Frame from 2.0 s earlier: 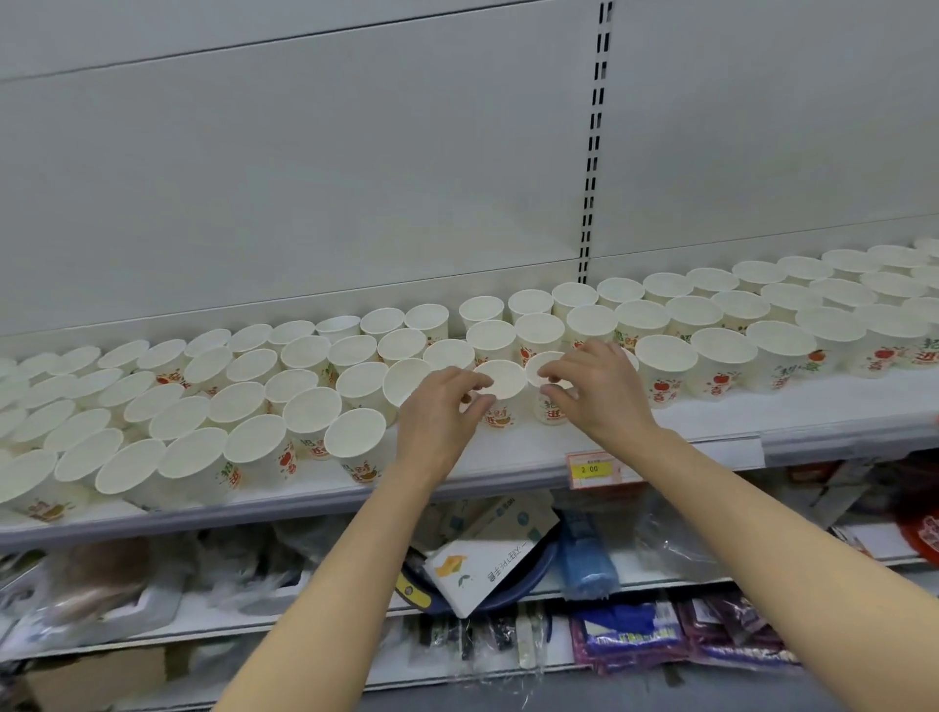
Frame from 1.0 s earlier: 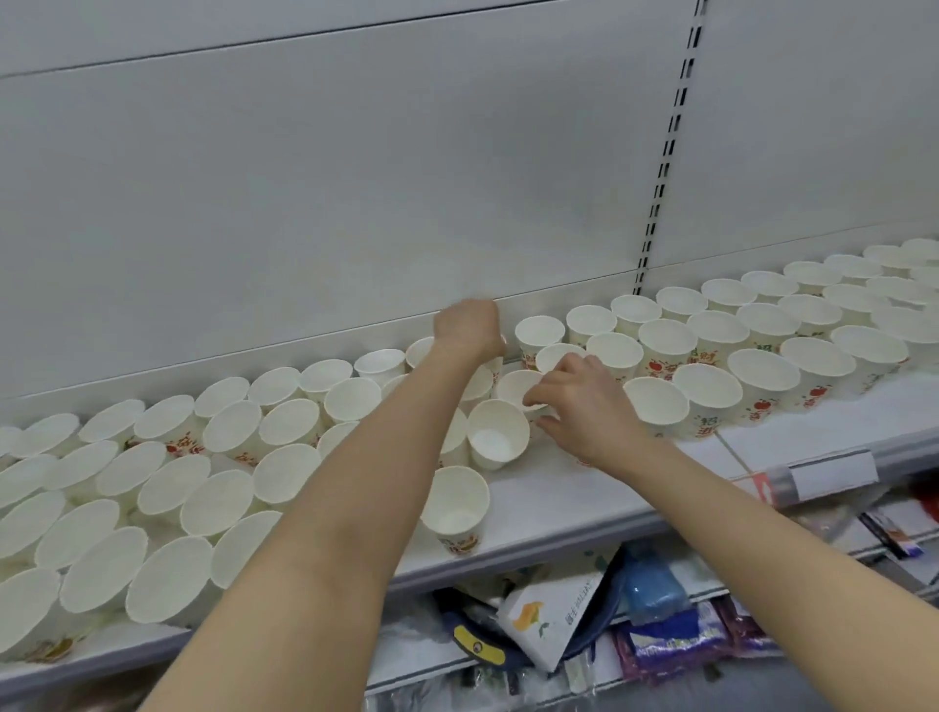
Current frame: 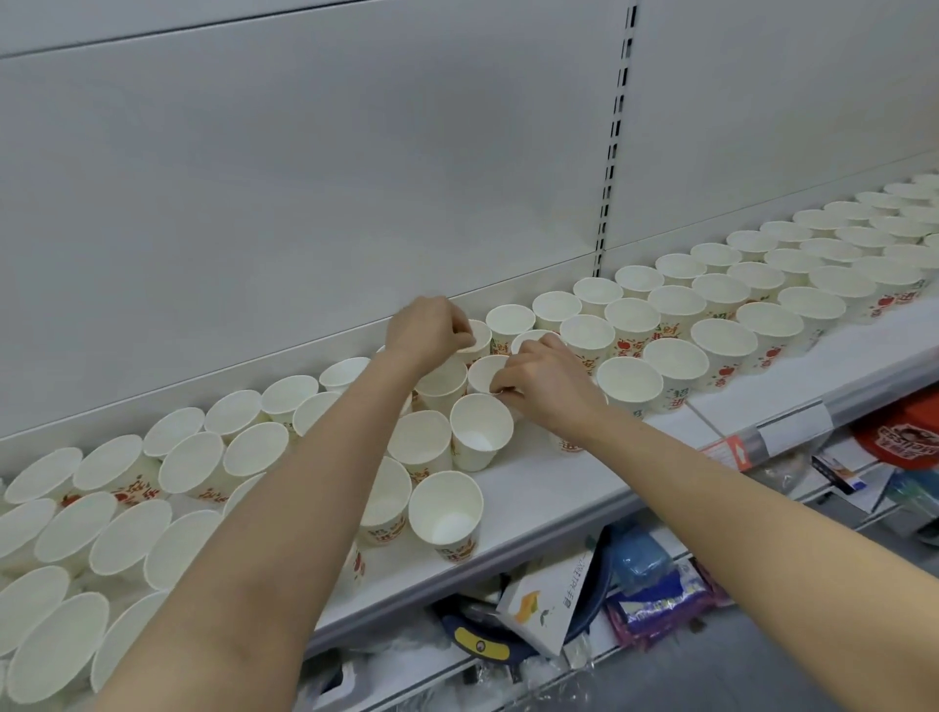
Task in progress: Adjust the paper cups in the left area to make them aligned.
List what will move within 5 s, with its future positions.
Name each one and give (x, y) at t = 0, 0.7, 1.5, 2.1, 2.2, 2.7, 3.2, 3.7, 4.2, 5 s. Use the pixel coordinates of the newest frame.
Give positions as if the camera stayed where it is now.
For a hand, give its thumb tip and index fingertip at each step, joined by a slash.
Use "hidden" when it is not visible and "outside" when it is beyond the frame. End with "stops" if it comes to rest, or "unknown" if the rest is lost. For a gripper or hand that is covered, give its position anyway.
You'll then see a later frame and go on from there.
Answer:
white printed paper cup: (480, 433) (479, 430) (523, 437) stops
white printed paper cup: (442, 385) hidden hidden hidden (455, 402) (441, 385) (434, 388) (437, 395) (438, 400) (448, 399)
white printed paper cup: (395, 357) (395, 357) (395, 357) (395, 357) (396, 357) (403, 355) (410, 354) (413, 355) stops
left hand: (463, 339)/(468, 338) (457, 373)/(470, 368) (505, 397)/(495, 380) (482, 392)/(483, 384) (461, 385)/(461, 376) (418, 360)/(421, 359) (400, 366)/(408, 366) (411, 375)/(395, 377) (418, 356)/(418, 364) (416, 436)/(420, 426)
right hand: (500, 389)/(505, 398) (510, 452)/(498, 429) (532, 448)/(523, 426) (535, 427)/(532, 422) (533, 431)/(530, 428) (515, 378)/(511, 378) (459, 394)/(440, 389) (466, 392)/(456, 400) (465, 402)/(461, 409) (459, 543)/(451, 506)

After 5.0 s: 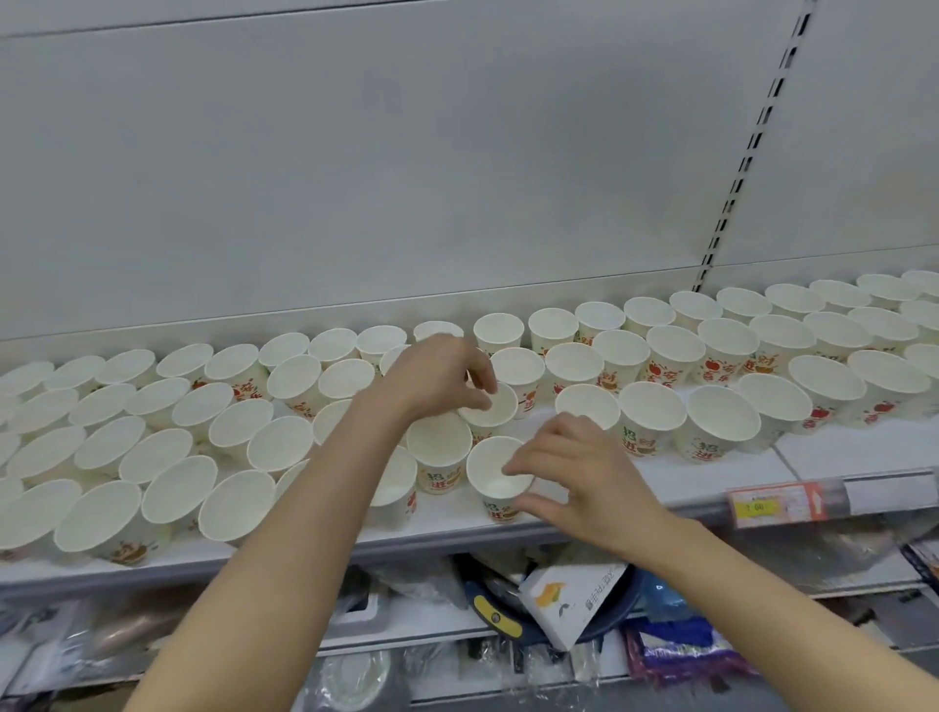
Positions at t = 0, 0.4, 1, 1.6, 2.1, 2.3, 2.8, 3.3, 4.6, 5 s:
white printed paper cup: (499, 479) (524, 477) (602, 494) (623, 488) (564, 458) (543, 458) (523, 473) (538, 462) (538, 459) (545, 473)
white printed paper cup: (518, 376) (518, 376) (518, 376) (518, 376) (518, 376) (518, 376) (518, 376) (518, 376) (468, 382) (461, 379)
white printed paper cup: (491, 410) (500, 418) (502, 423) (463, 445) (463, 445) (463, 445) (463, 445) (463, 445) (463, 445) (441, 459)
white printed paper cup: (437, 332) (437, 332) (437, 332) (437, 332) (448, 335) (447, 336) (445, 336) (443, 333) (460, 340) (460, 340)
left hand: (486, 400)/(491, 392) (533, 421)/(491, 430) (504, 433)/(509, 430) (536, 396)/(528, 389) (437, 329)/(441, 331) (436, 323)/(442, 328) (431, 337)/(435, 341) (455, 341)/(454, 342) (457, 394)/(455, 384) (475, 431)/(453, 415)
right hand: (508, 500)/(507, 467) (539, 502)/(538, 489) (609, 518)/(610, 509) (632, 496)/(621, 486) (571, 463)/(562, 452) (549, 465)/(546, 452) (525, 481)/(528, 465) (544, 468)/(539, 458) (543, 464)/(537, 454) (550, 478)/(546, 468)

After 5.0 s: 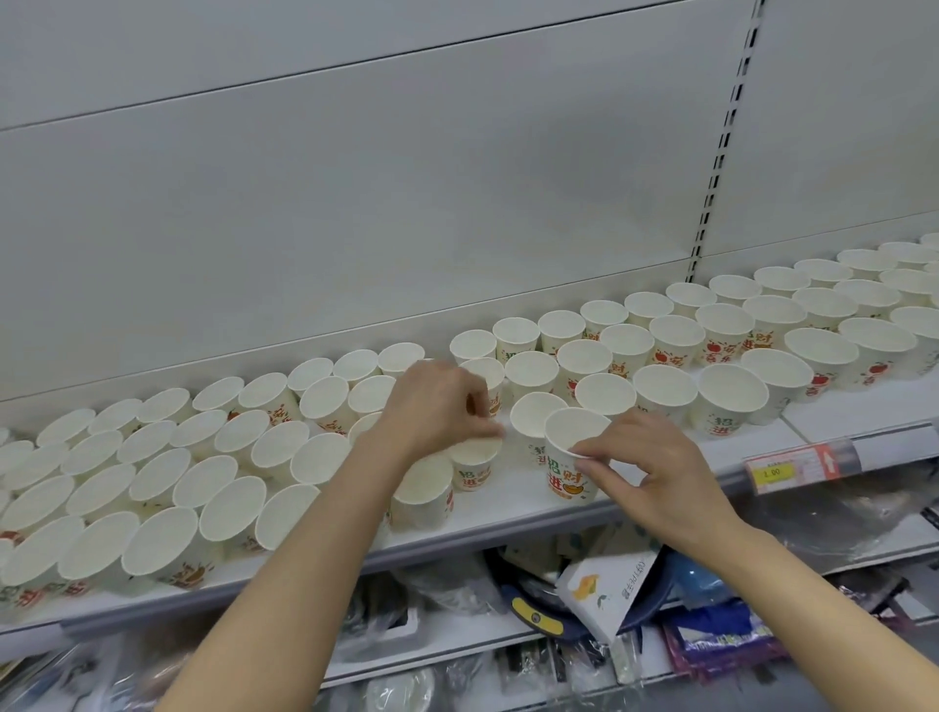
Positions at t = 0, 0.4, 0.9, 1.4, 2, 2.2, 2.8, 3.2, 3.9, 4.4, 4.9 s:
white printed paper cup: (575, 454) (593, 461) (608, 466) (664, 448) (862, 422) (868, 411) (821, 406) (773, 404) (784, 411) stops
white printed paper cup: (472, 458) (492, 439) (548, 427) stops
white printed paper cup: (424, 492) (447, 465) (480, 428) (493, 443) stops
white printed paper cup: hidden (427, 487) (427, 487) (427, 487) (427, 487) (427, 487) (427, 487) (427, 487) (419, 486) (413, 484) (582, 469)
left hand: (503, 427)/(481, 414) (493, 443)/(484, 448) (570, 482)/(562, 423) (687, 479)/(645, 378) (755, 425)/(752, 372) (736, 393)/(721, 384) (737, 398)/(728, 368) (686, 446)/(682, 420) (484, 452)/(476, 431) (366, 468)/(375, 451) (433, 431)/(448, 413)
right hand: (581, 457)/(575, 450) (597, 464)/(591, 460) (607, 467)/(602, 461) (642, 476)/(678, 390) (832, 431)/(868, 375) (843, 421)/(868, 363) (796, 422)/(809, 362) (745, 414)/(774, 355) (658, 428)/(654, 405) (434, 515)/(423, 484) (589, 478)/(593, 474)

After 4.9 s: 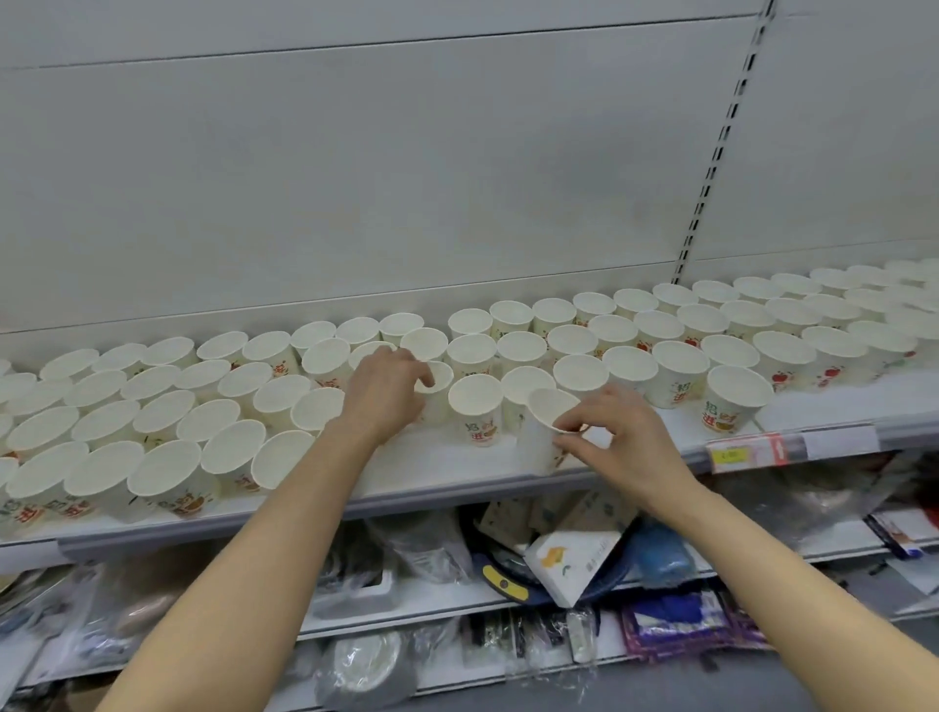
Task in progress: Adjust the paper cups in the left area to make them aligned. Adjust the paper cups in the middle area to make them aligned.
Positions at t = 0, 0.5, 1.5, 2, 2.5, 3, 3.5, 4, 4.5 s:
white printed paper cup: (734, 399) (734, 399) hidden hidden (728, 398) (722, 399) (673, 407) (736, 396) (736, 396)
white printed paper cup: (477, 408) (477, 408) (477, 408) (477, 408) (477, 408) (477, 408) (477, 408) (463, 407) (458, 395)
white printed paper cup: (547, 430) (670, 411) (703, 410) (717, 409) (665, 398) stops
white printed paper cup: (431, 389) (431, 333) (631, 409) stops
white printed paper cup: (424, 346) (424, 346) (424, 346) (424, 346) (424, 346) (424, 346) (424, 346) (424, 346) (413, 363)
left hand: (414, 395)/(430, 381) (437, 341)/(435, 342) (639, 417)/(633, 415) (625, 413)/(625, 409) (629, 412)/(631, 408) (635, 412)/(633, 403) (598, 405)/(593, 395) (401, 365)/(405, 362) (402, 360)/(411, 357)
right hand: (553, 439)/(556, 435) (668, 414)/(667, 414) (689, 419)/(691, 413) (696, 412)/(694, 396) (762, 398)/(750, 384) (764, 398)/(753, 396) (680, 386)/(682, 383) (499, 428)/(493, 407) (466, 419)/(467, 411)

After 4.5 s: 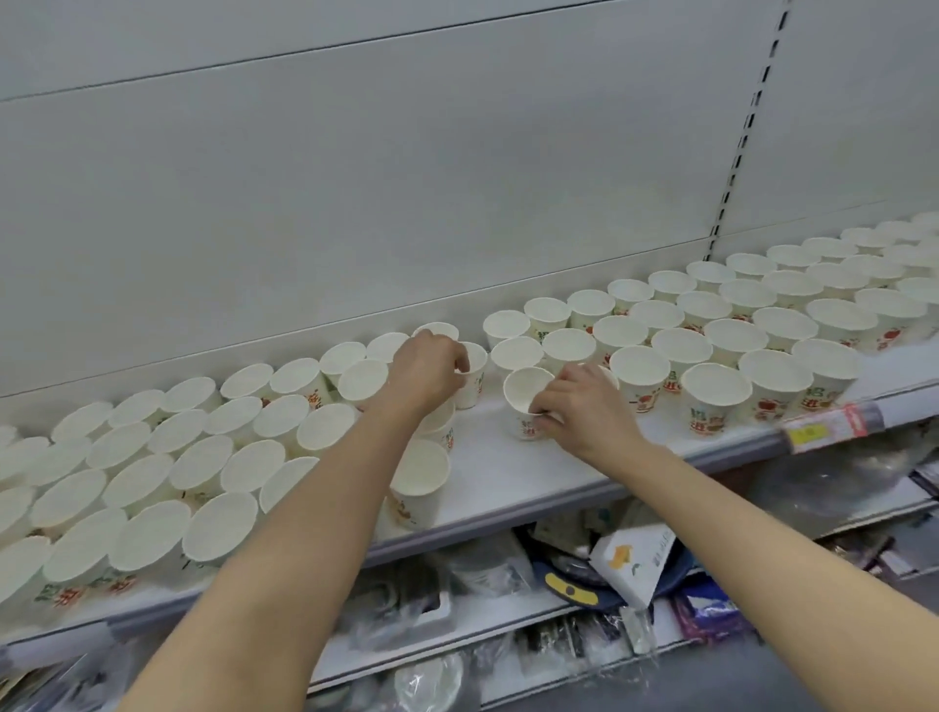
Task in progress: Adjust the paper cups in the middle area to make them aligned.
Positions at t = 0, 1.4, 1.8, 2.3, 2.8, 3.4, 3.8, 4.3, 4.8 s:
white printed paper cup: (468, 373) (420, 310) (461, 315) (475, 347) (464, 386) (467, 383) (461, 387) (455, 374) (464, 382)
white printed paper cup: (437, 332) (457, 348) (456, 341) (456, 341) (456, 341) (456, 341) (456, 341) hidden hidden
left hand: (457, 372)/(464, 367) (417, 309)/(415, 311) (447, 318)/(444, 313) (406, 374)/(413, 371) (386, 377)/(397, 372) (405, 365)/(412, 360) (393, 374)/(402, 367) (341, 341)/(357, 340) (339, 364)/(350, 353)
right hand: (540, 426)/(541, 418) (468, 357)/(468, 359) (460, 340)/(472, 280) (465, 369)/(473, 316) (469, 398)/(476, 358) (478, 388)/(478, 374) (475, 386)/(475, 391) (431, 343)/(427, 347) (431, 348)/(412, 352)

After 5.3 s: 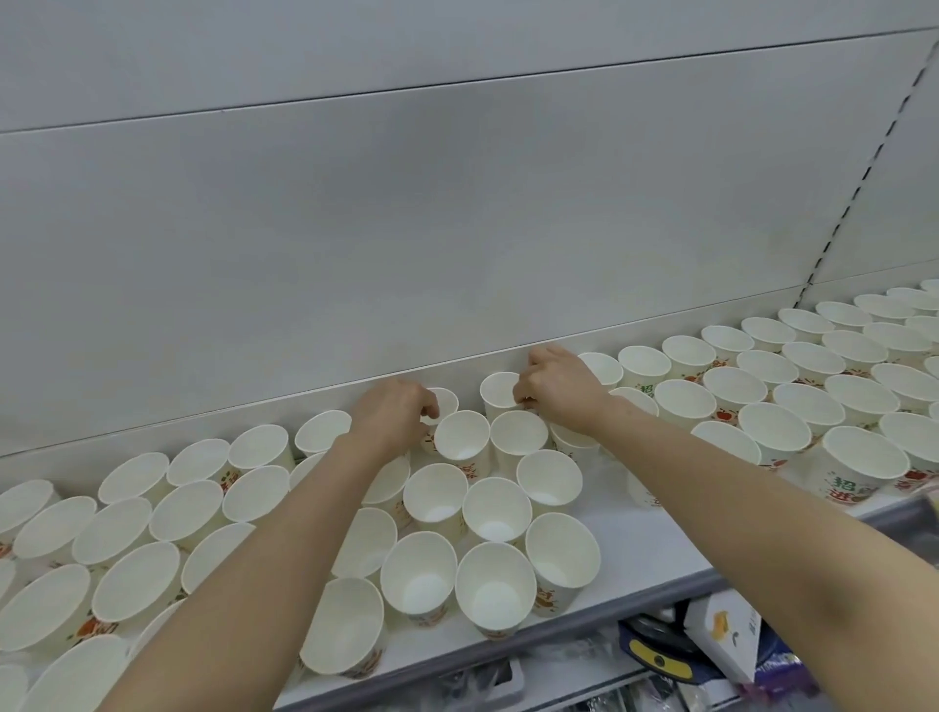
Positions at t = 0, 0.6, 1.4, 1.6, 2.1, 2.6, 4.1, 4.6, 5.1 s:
white printed paper cup: (549, 483) (549, 483) (548, 495) (583, 486) (614, 501) (610, 486) (596, 485) stops
white printed paper cup: (562, 561) (562, 561) (569, 562) (621, 556) (730, 532) (816, 496) (831, 482) (842, 484) (843, 489)
left hand: (430, 420)/(438, 410) (454, 417)/(466, 413) (579, 500)/(570, 494) (583, 481)/(581, 479) (623, 500)/(614, 497) (622, 481)/(615, 478) (825, 482)/(818, 477) (843, 484)/(832, 478) (804, 505)/(783, 482)
right hand: (550, 414)/(544, 414) (562, 410)/(549, 409) (592, 604)/(593, 592) (646, 598)/(649, 587) (734, 550)/(739, 543) (817, 506)/(820, 495) (878, 473)/(877, 453) (891, 468)/(889, 467) (864, 472)/(858, 457)

